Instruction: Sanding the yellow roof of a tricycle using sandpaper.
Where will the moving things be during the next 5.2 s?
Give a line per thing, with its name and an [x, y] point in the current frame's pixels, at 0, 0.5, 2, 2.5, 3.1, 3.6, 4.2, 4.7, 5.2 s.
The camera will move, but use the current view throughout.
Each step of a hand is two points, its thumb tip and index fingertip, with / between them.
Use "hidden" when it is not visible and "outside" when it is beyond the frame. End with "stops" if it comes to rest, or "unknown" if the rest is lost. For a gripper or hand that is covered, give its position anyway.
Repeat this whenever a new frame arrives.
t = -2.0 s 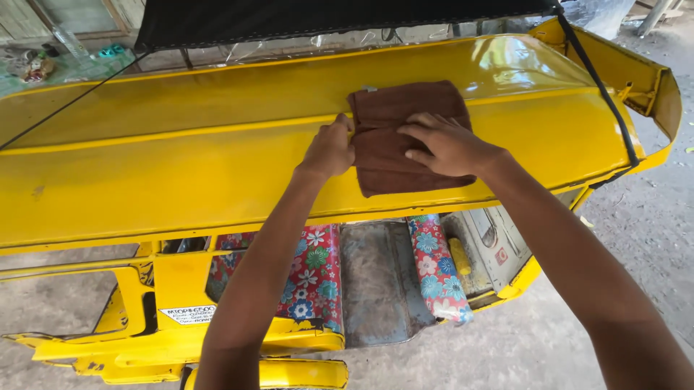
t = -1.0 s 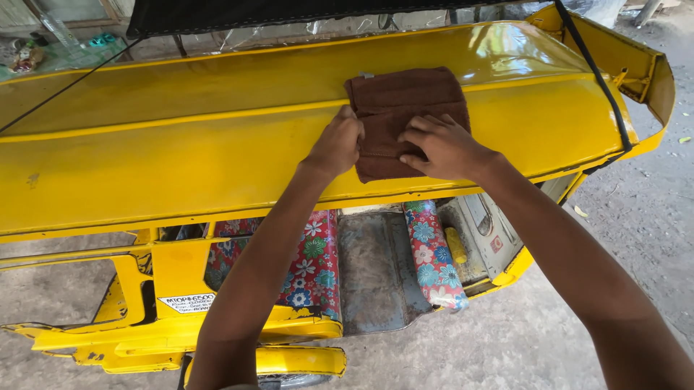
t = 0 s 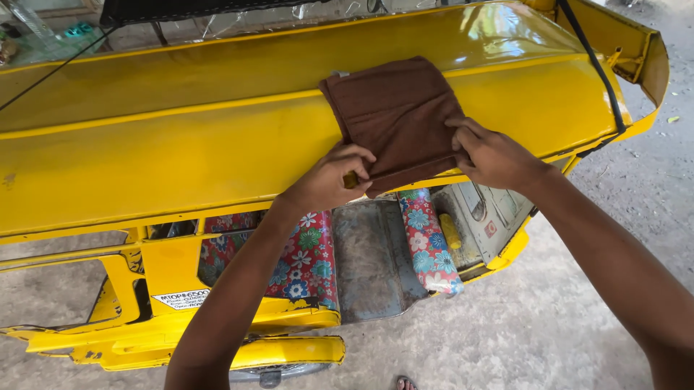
brown sanding cloth: [397, 122] [395, 118] [422, 66] [401, 93] [395, 112] [395, 125] [400, 131] [397, 142] [428, 120]
left hand: [369, 186]/[358, 179] [379, 192]/[371, 172] outside [342, 32]/[344, 24] [334, 93]/[334, 84] [341, 157]/[339, 149] [345, 153]/[346, 139] [394, 148]/[394, 119] [425, 125]/[424, 93]
right hand: [459, 156]/[459, 145] [476, 148]/[467, 127] [523, 35]/[534, 37] [453, 25]/[454, 22] [457, 97]/[452, 87] [453, 137]/[452, 132] [460, 129]/[453, 118] [403, 136]/[402, 107] [436, 117]/[442, 92]

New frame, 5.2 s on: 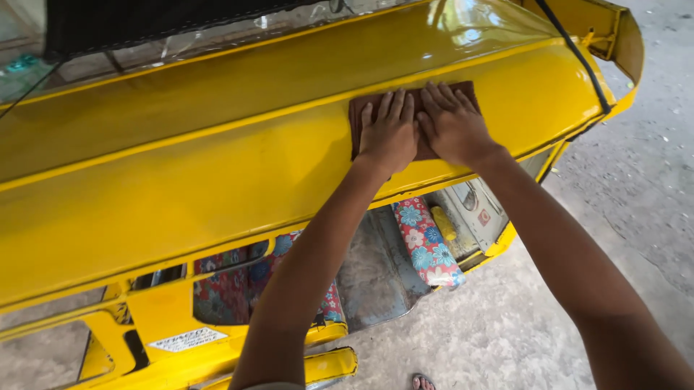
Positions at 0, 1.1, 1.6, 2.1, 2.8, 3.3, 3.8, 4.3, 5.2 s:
brown sanding cloth: [415, 122] [450, 27] [455, 40] [428, 109] [391, 84] [358, 44] [358, 53] [370, 115] [364, 103]
left hand: [413, 127]/[407, 95] [453, 19]/[443, 10] [463, 35]/[452, 21] [430, 111]/[418, 85] [392, 79]/[382, 62] [362, 40]/[352, 29] [360, 50]/[353, 36] [367, 115]/[360, 90] [361, 103]/[353, 80]
right hand: [424, 118]/[426, 92] [454, 28]/[446, 21] [463, 42]/[450, 32] [436, 99]/[431, 69] [395, 70]/[388, 54] [360, 36]/[355, 25] [358, 46]/[354, 34] [376, 109]/[376, 84] [365, 94]/[363, 76]

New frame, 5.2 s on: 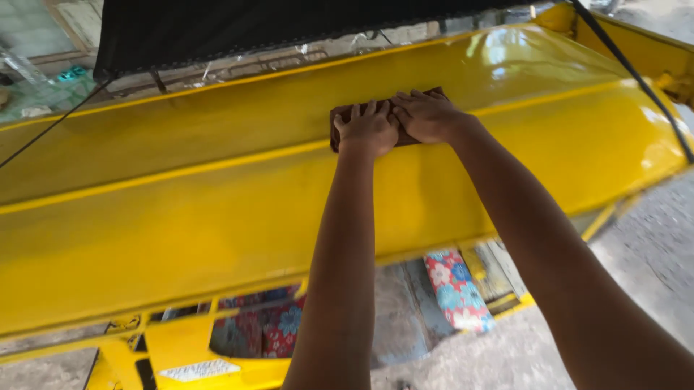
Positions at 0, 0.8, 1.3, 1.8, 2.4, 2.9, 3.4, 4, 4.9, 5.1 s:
brown sanding cloth: [394, 120] [365, 69] [373, 107] [371, 182] [371, 165] [351, 91] [346, 85] [344, 156] [332, 158] [320, 125]
left hand: [391, 121]/[385, 98] [366, 71]/[359, 56] [371, 111]/[365, 90] [374, 192]/[367, 159] [367, 161]/[363, 137] [346, 87]/[342, 73] [340, 80]/[338, 68] [336, 161]/[336, 136] [322, 153]/[323, 129] [310, 124]/[313, 103]
right hand: [396, 112]/[394, 94] [366, 68]/[363, 53] [375, 108]/[371, 87] [380, 187]/[376, 151] [378, 161]/[375, 131] [352, 85]/[350, 70] [349, 81]/[343, 67] [343, 156]/[345, 128] [334, 149]/[334, 122] [321, 118]/[323, 99]

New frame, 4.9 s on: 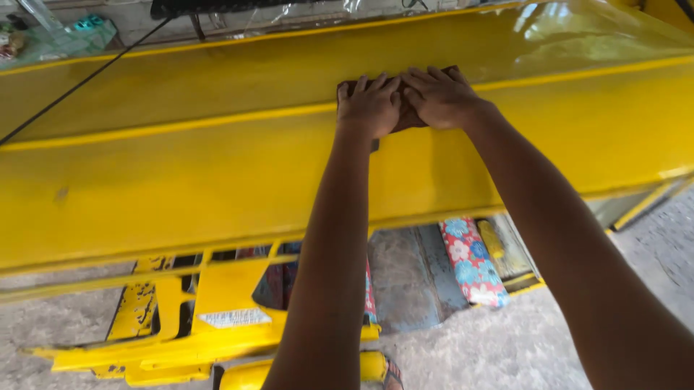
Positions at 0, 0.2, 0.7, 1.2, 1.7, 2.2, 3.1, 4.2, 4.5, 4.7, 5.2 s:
brown sanding cloth: [402, 103] [386, 73] [378, 46] [380, 53] [372, 112] [361, 196] [358, 70] [355, 84] [347, 131] [336, 180] [321, 187]
left hand: [396, 95]/[395, 74] [379, 71]/[381, 51] [375, 42]/[371, 29] [378, 50]/[375, 35] [366, 116]/[368, 92] [359, 203]/[361, 171] [354, 68]/[353, 50] [349, 86]/[354, 68] [339, 138]/[343, 111] [333, 190]/[335, 156] [317, 197]/[318, 160]
right hand: [409, 93]/[406, 68] [390, 66]/[390, 48] [380, 41]/[376, 27] [383, 51]/[376, 37] [374, 111]/[374, 86] [362, 199]/[366, 159] [358, 67]/[361, 47] [359, 83]/[359, 63] [352, 134]/[353, 104] [341, 186]/[345, 146] [325, 189]/[327, 149]

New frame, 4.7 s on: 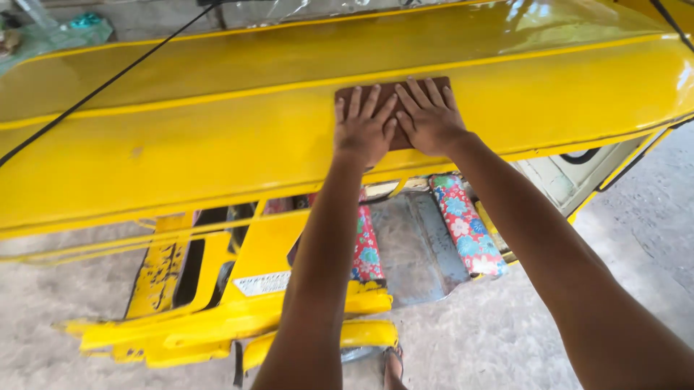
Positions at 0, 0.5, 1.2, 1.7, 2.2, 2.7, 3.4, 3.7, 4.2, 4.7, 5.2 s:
brown sanding cloth: [395, 116] [384, 120] [355, 36] [349, 34] [348, 69] [357, 139] [346, 84] [343, 50] [341, 35] [345, 65] [340, 130]
left hand: [393, 123]/[393, 95] [382, 127]/[381, 98] [355, 34]/[349, 19] [349, 32]/[342, 20] [341, 75]/[347, 65] [354, 150]/[352, 119] [342, 85]/[343, 66] [340, 51]/[340, 37] [339, 38]/[337, 26] [338, 75]/[341, 60] [336, 142]/[332, 111]
right hand: [401, 119]/[401, 87] [390, 120]/[389, 88] [360, 38]/[354, 29] [352, 28]/[349, 17] [358, 76]/[351, 65] [362, 142]/[364, 108] [349, 76]/[349, 58] [343, 45]/[345, 29] [342, 30]/[340, 18] [346, 62]/[346, 44] [347, 134]/[348, 102]

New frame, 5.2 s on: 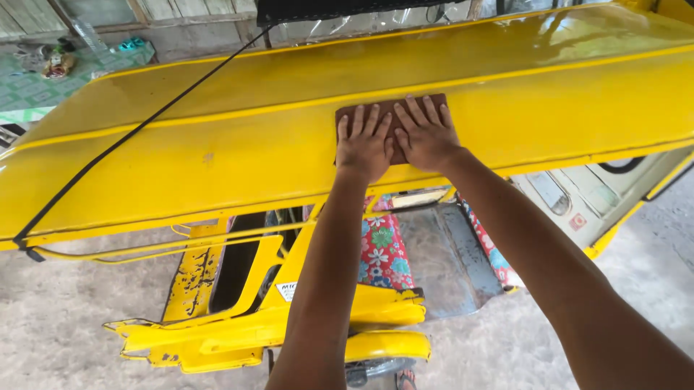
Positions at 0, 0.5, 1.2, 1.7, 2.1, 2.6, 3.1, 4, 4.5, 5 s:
brown sanding cloth: [394, 132] [377, 113] [355, 60] [357, 62] [352, 93] [342, 154] [345, 131] [324, 71] [317, 84] [308, 155]
left hand: [390, 142]/[386, 115] [377, 118]/[370, 92] [354, 59]/[350, 46] [357, 62]/[353, 49] [348, 94]/[346, 78] [342, 159]/[338, 131] [343, 132]/[341, 110] [321, 69]/[319, 55] [315, 86]/[315, 69] [304, 162]/[302, 135]
right hand: [401, 135]/[401, 107] [381, 111]/[378, 88] [356, 55]/[355, 45] [359, 57]/[357, 46] [353, 90]/[352, 75] [346, 158]/[345, 127] [348, 128]/[348, 102] [324, 64]/[325, 52] [318, 82]/[321, 65] [310, 158]/[310, 129]

